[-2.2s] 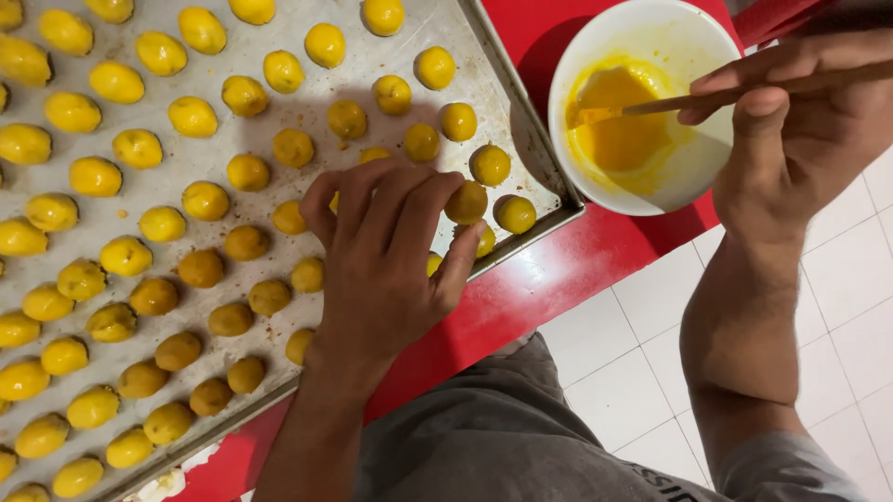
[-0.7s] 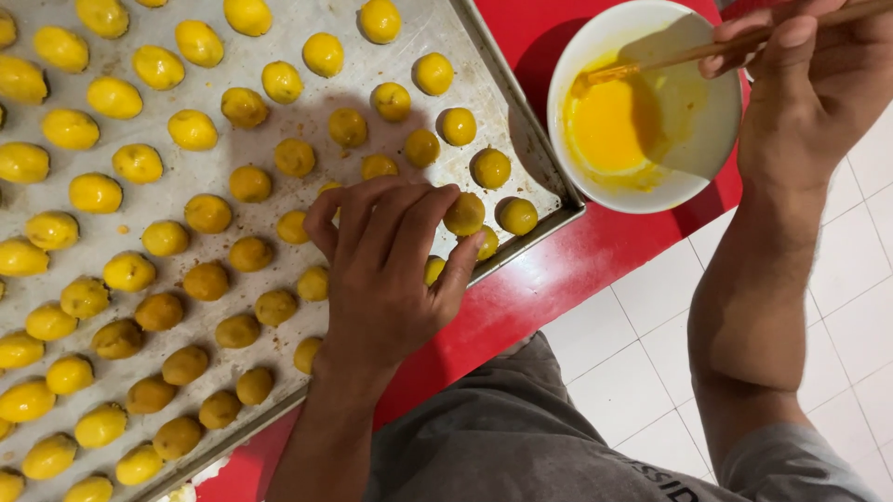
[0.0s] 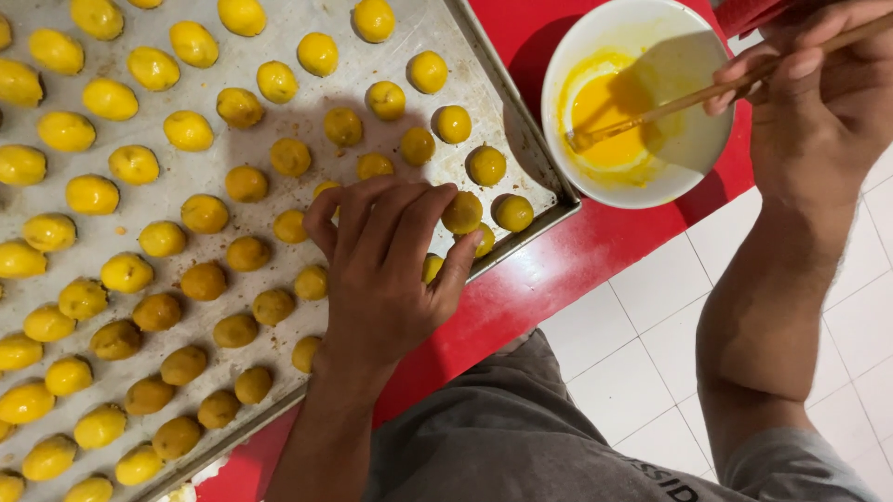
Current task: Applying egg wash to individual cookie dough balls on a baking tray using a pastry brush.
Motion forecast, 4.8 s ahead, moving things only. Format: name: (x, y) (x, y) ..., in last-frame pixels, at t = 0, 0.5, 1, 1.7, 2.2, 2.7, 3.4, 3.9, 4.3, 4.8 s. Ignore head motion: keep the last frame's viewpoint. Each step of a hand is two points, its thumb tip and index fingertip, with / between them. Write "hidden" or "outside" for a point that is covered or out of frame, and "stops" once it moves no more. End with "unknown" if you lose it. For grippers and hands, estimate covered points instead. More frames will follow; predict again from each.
wooden pastry brush: (728, 86) (731, 89) (734, 100) (742, 98) (761, 108) (782, 123) (776, 126) (773, 122) (764, 128) (760, 147)
yellow cookie dough ball: (462, 212) (462, 213) (461, 213) (460, 211) (457, 209) (454, 206) (447, 209) (448, 216) (439, 229) (433, 220)
left hand: (475, 218)/(450, 199) (473, 220)/(450, 201) (468, 220)/(452, 200) (471, 215)/(450, 194) (468, 214)/(450, 190) (468, 209)/(447, 192) (458, 212)/(439, 193) (472, 227)/(435, 202) (472, 247)/(418, 210) (460, 242)/(410, 206)
right hand: (803, 45)/(808, 44) (813, 58)/(824, 56) (820, 59)/(831, 67) (865, 56)/(832, 59) (874, 87)/(844, 99) (887, 114)/(863, 114) (839, 138)/(863, 138) (864, 124)/(855, 126) (858, 124)/(844, 126) (864, 130)/(824, 138)

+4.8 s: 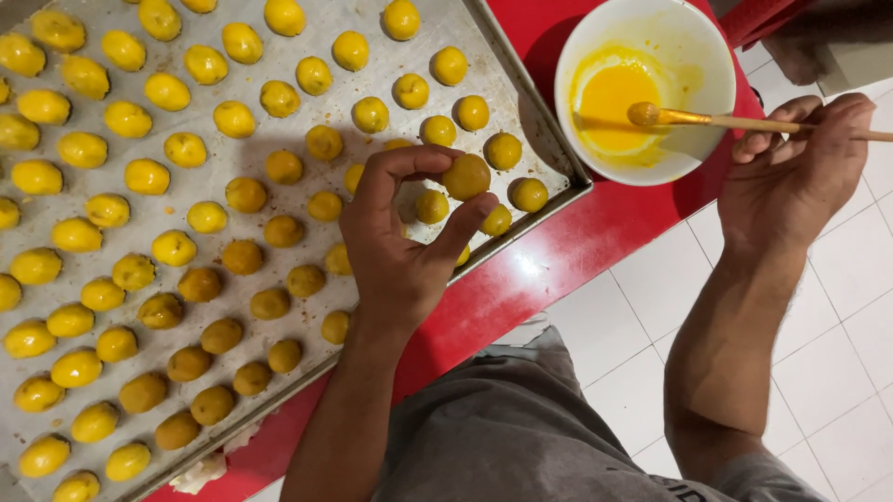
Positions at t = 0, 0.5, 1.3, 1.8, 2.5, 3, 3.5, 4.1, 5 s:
wooden pastry brush: (765, 125) (775, 113) (640, 140) (656, 141) (650, 143) (617, 159) (621, 171) (665, 162) (651, 169)
yellow cookie dough ball: (466, 177) (469, 179) (463, 185) (450, 184) (449, 181) (452, 183) (447, 182) (460, 192) (472, 201)
left hand: (490, 197)/(445, 166) (495, 199)/(447, 167) (496, 196)/(442, 173) (486, 203)/(422, 185) (487, 199)/(418, 168) (492, 197)/(410, 162) (480, 190)/(398, 156) (485, 220)/(425, 174) (485, 208)/(454, 181)
right hand: (860, 102)/(825, 115) (875, 99)/(851, 102) (733, 109)/(715, 113) (746, 109)/(729, 113) (762, 114)/(750, 115) (700, 147)/(709, 127) (701, 181)/(717, 157) (785, 145)/(764, 143) (775, 151)/(759, 144)

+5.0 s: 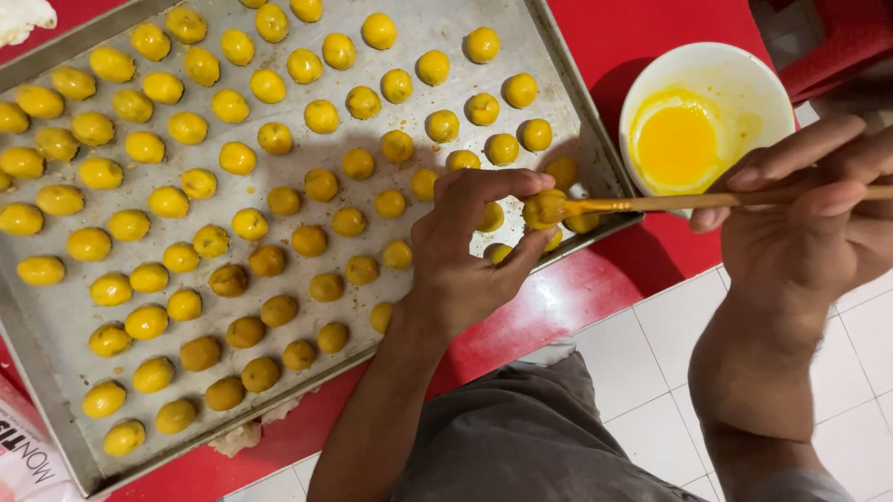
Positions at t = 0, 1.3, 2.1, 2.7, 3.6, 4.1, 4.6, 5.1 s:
wooden pastry brush: (714, 199) (721, 182) (735, 200) (727, 210) (737, 228) (736, 241) (732, 218) (744, 204)
yellow cookie dough ball: (544, 209) (542, 210) (531, 199) stops
left hand: (553, 218)/(534, 188) (545, 216)/(535, 192) (550, 230)/(514, 188) (549, 238)/(509, 196) (526, 216)/(520, 179) (517, 212)/(522, 160) (509, 215)/(514, 174) (507, 204)/(517, 167)
right hand: (842, 193)/(823, 187) (825, 156)/(820, 151) (840, 183)/(841, 179) (872, 205)/(850, 199) (865, 239)/(855, 226) (857, 257)/(848, 242) (872, 227)/(852, 223) (887, 206)/(859, 204)

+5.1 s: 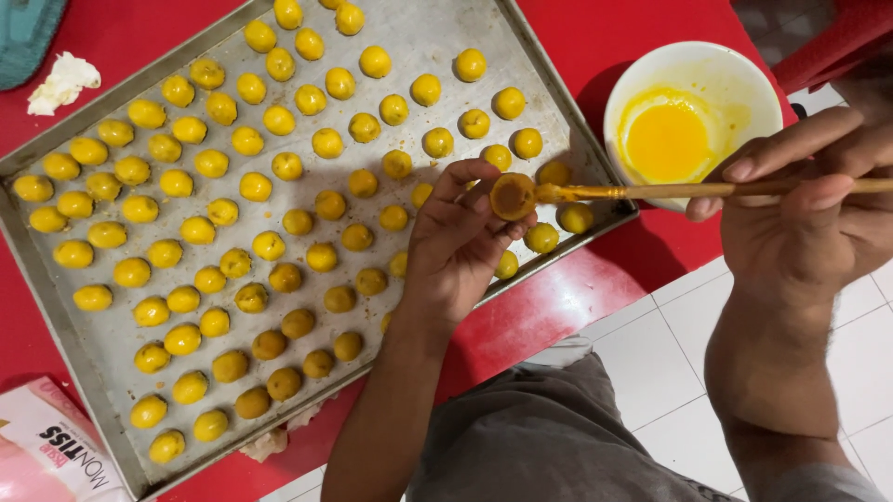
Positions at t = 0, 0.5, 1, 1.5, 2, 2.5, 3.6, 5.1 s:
wooden pastry brush: (714, 190) (715, 178) (718, 212) (765, 203) (771, 207) (766, 205) (728, 179) (776, 158)
yellow cookie dough ball: (512, 197) (523, 203) (502, 195) (516, 179) (516, 191) (515, 200) stops
left hand: (487, 207)/(495, 172) (500, 209)/(510, 178) (477, 202)/(487, 172) (514, 191)/(502, 158) (517, 220)/(535, 182) (496, 221)/(524, 183) (471, 246)/(479, 208) (478, 242)/(488, 197)
right hand: (844, 181)/(826, 181) (851, 171)/(823, 176) (863, 213)/(817, 201) outside/(834, 184) outside/(838, 196) outside/(835, 194) (806, 181)/(806, 181) (880, 161)/(835, 158)

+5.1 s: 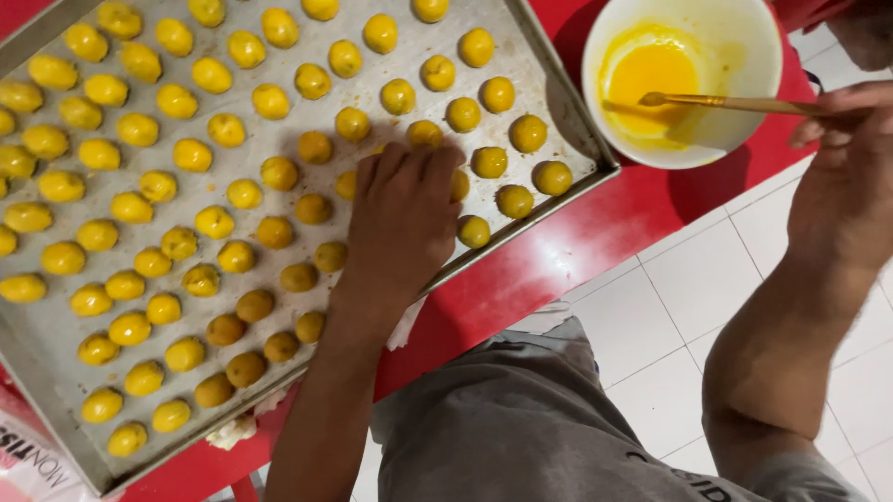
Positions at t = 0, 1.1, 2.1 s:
wooden pastry brush: (774, 106) (819, 95) (821, 107)
yellow cookie dough ball: (456, 184) (500, 171) (503, 160)
left hand: (450, 211)/(457, 160) (503, 195)/(495, 152) (514, 186)/(501, 139)
right hand: (890, 105)/(839, 103) (853, 70)/outside outside/(874, 109)

